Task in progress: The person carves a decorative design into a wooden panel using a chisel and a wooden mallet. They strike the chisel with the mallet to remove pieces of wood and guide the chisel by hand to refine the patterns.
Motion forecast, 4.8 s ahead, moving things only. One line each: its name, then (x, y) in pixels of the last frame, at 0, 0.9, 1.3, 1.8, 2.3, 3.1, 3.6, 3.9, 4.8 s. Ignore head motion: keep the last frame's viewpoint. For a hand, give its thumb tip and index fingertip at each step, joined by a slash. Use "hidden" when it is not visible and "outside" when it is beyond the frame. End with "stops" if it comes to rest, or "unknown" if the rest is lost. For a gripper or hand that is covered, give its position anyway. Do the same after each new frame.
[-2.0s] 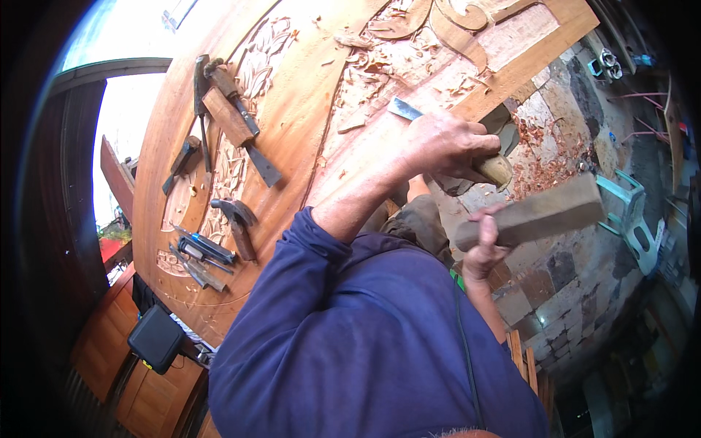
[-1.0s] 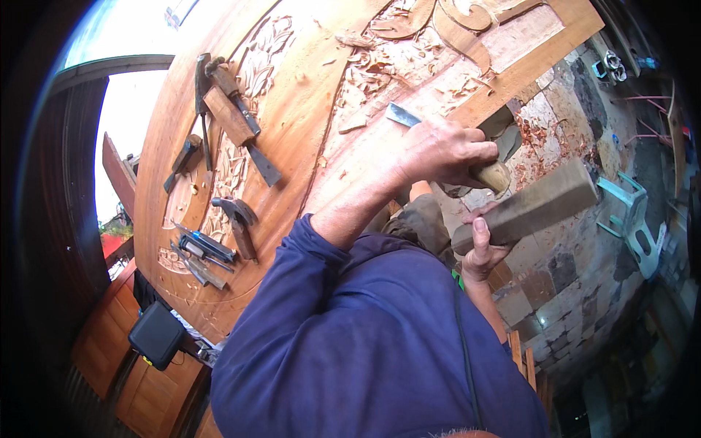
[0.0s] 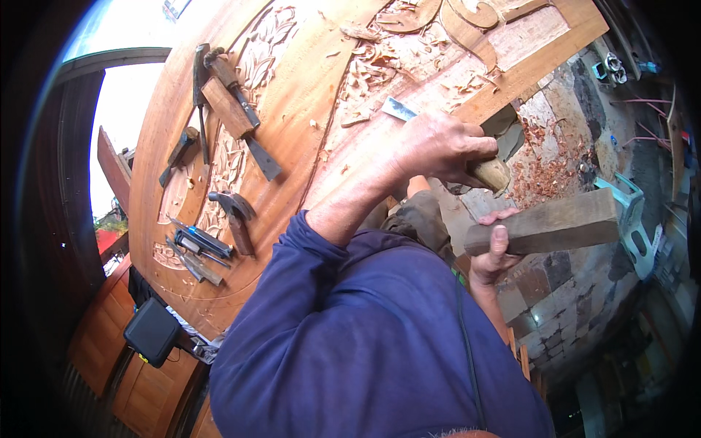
dark wooden block mallet: (544, 224) (529, 215) (497, 166) (513, 189) (523, 197) (530, 226) (520, 189) (538, 212) outside
narrow chisel with round pale handle: (463, 153) (458, 158) (437, 132) (452, 154) (458, 164) (465, 160) (457, 150) (399, 114) (281, 251)
left hand: (480, 185)/(476, 154) (464, 185)/(476, 158) (457, 172)/(462, 144) (462, 183)/(474, 156) (461, 189)/(469, 164) (472, 192)/(482, 164) (470, 176)/(474, 156) (450, 127)/(450, 86) (302, 232)/(273, 230)
right hand: (492, 224)/(503, 208) (474, 222)/(492, 205) (453, 210)/(469, 195) (462, 218)/(481, 203) (465, 218)/(488, 201) (473, 221)/(492, 208) (461, 211)/(492, 197) (494, 219)/(514, 213) (549, 23)/(566, 2)

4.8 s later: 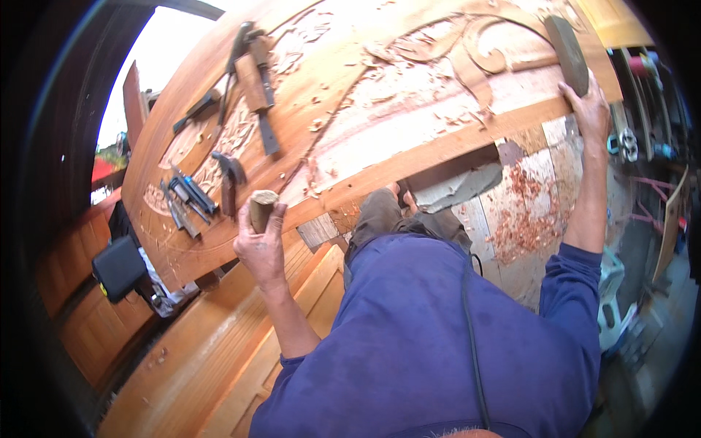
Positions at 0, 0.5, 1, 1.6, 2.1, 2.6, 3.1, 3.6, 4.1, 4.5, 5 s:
dark wooden block mallet: (570, 57) (568, 56) (577, 73) stops
narrow chisel with round pale handle: (261, 212) (227, 115) (185, 147) (193, 155) stops
wide chisel with rectangular wooden handle: (256, 96) (256, 96) (256, 96) (248, 95) (311, 68) (502, 190) (515, 192) (480, 205) (483, 197) (489, 199) (494, 200)
left hand: (283, 201)/(260, 194) (224, 110)/(204, 112) (188, 135)/(175, 140) (251, 86)/(230, 80) (314, 72)/(263, 58) (510, 221)/(523, 193) (422, 149)/(407, 144) (504, 184)/(490, 181) (506, 179)/(490, 177) (515, 178)/(498, 173) (518, 183)/(505, 179)
right hand: (565, 85)/(589, 70) (545, 101)/(567, 73) (519, 126)/(540, 100) (549, 122)/(581, 103) (550, 100)/(568, 70) (528, 218)/(512, 200) (518, 213)/(526, 182) (490, 197)/(478, 203) (492, 192)/(479, 194) (498, 189)/(486, 188) (505, 190)/(491, 185)

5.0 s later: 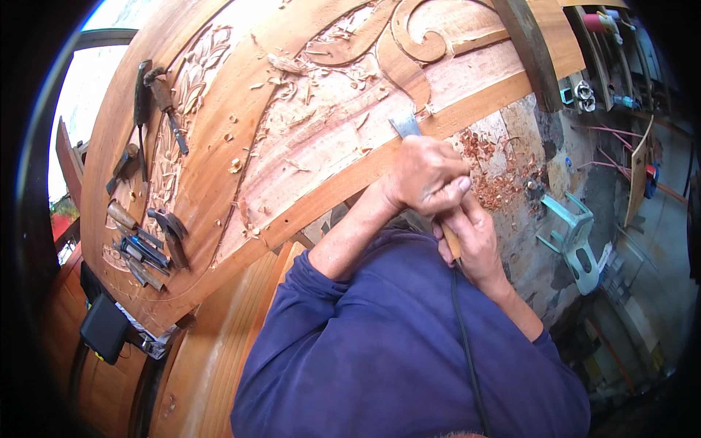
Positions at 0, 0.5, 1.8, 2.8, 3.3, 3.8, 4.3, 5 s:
wide chisel with rectangular wooden handle: (439, 206) (438, 178) (449, 192) (457, 187) (447, 160) (457, 166) (446, 170) (439, 169)
left hand: (464, 188)/(449, 182) (457, 159)/(446, 160) (467, 170)/(444, 169) (474, 157)/(455, 161) (468, 127)/(453, 137) (475, 135)/(459, 142) (460, 133)/(444, 140) (454, 126)/(432, 135)
right hand: (450, 199)/(434, 191) (493, 191)/(465, 183) (492, 204)/(472, 197) (525, 201)/(509, 192) (516, 165)/(495, 154) (517, 179)/(496, 163) (507, 184)/(492, 175) (496, 182)/(482, 172)

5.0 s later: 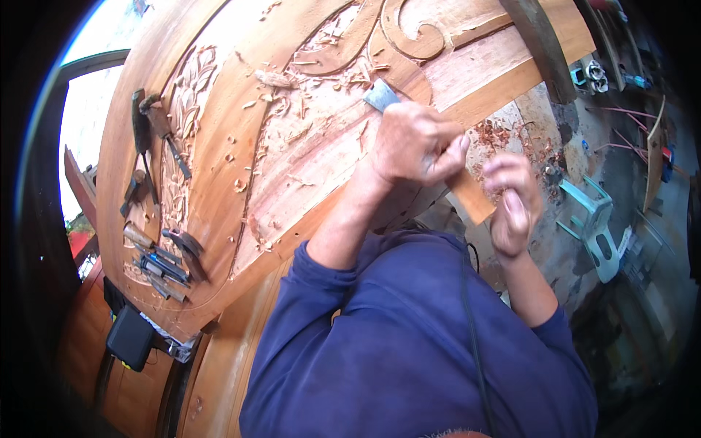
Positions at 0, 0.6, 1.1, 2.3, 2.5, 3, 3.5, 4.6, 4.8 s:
wide chisel with rectangular wooden handle: (451, 172) (440, 161) (443, 181) (435, 179) (434, 177) (423, 176) (421, 162) (424, 162) (430, 150)
left hand: (463, 134)/(440, 144) (454, 131)/(432, 137) (458, 146)/(435, 151) (450, 145)/(426, 148) (447, 148)/(424, 152) (436, 139)/(414, 139) (435, 136)/(411, 139) (437, 127)/(420, 130) (438, 116)/(420, 120)
right hand: (508, 195)/(494, 183) (483, 180)/(469, 172) (490, 207)/(475, 192) (487, 201)/(468, 185) (491, 215)/(472, 195) (475, 224)/(457, 205) (463, 169)/(443, 159) (486, 196)/(465, 181) (488, 166)/(462, 154)

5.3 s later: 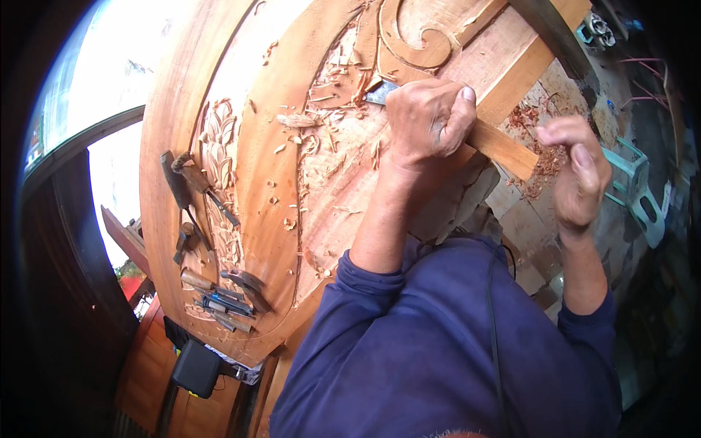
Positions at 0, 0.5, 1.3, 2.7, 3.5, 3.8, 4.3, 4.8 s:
wide chisel with rectangular wooden handle: (476, 134) (462, 135) (489, 183) (505, 159) (466, 159) (472, 166) (470, 162) (467, 161)
left hand: (470, 93)/(451, 115) (508, 134)/(470, 143) (380, 132)/(357, 103) (349, 142)/(322, 124) (487, 138)/(461, 135) (492, 151)/(470, 146) (483, 131)/(469, 139) (473, 124)/(461, 133)
right hand: (574, 146)/(542, 132) (509, 162)/(491, 133) (512, 205)/(500, 174) (530, 182)/(511, 148) (479, 156)/(463, 156) (486, 166)/(470, 166) (482, 157)/(467, 154) (475, 156)/(460, 148)

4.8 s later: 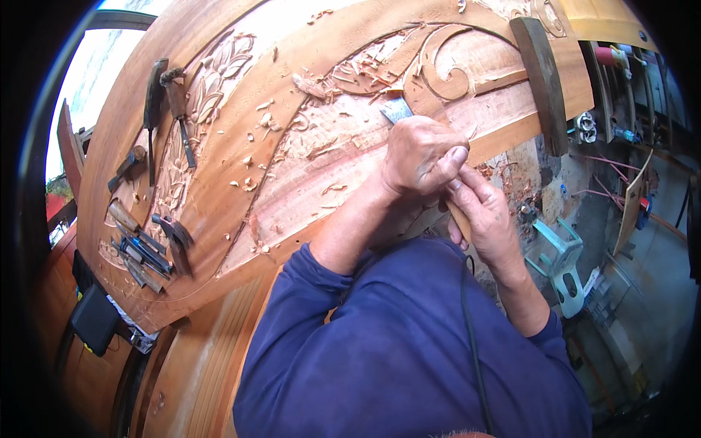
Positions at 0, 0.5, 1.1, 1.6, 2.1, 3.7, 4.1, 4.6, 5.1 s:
wide chisel with rectangular wooden handle: (442, 184) (440, 182) (441, 169) (471, 171) (498, 169) (455, 253) (381, 100) (329, 100) (369, 79)
left hand: (462, 156)/(446, 160) (458, 145)/(449, 154) (454, 140)/(449, 145) (532, 173)/(485, 156) (521, 132)/(507, 110) (478, 255)/(459, 231) (402, 106)/(385, 87) (286, 79)/(287, 69) (341, 37)/(345, 38)
right hand: (453, 182)/(438, 172) (446, 176)/(436, 163) (495, 193)/(472, 184) (498, 207)/(479, 177) (522, 207)/(521, 164) unknown

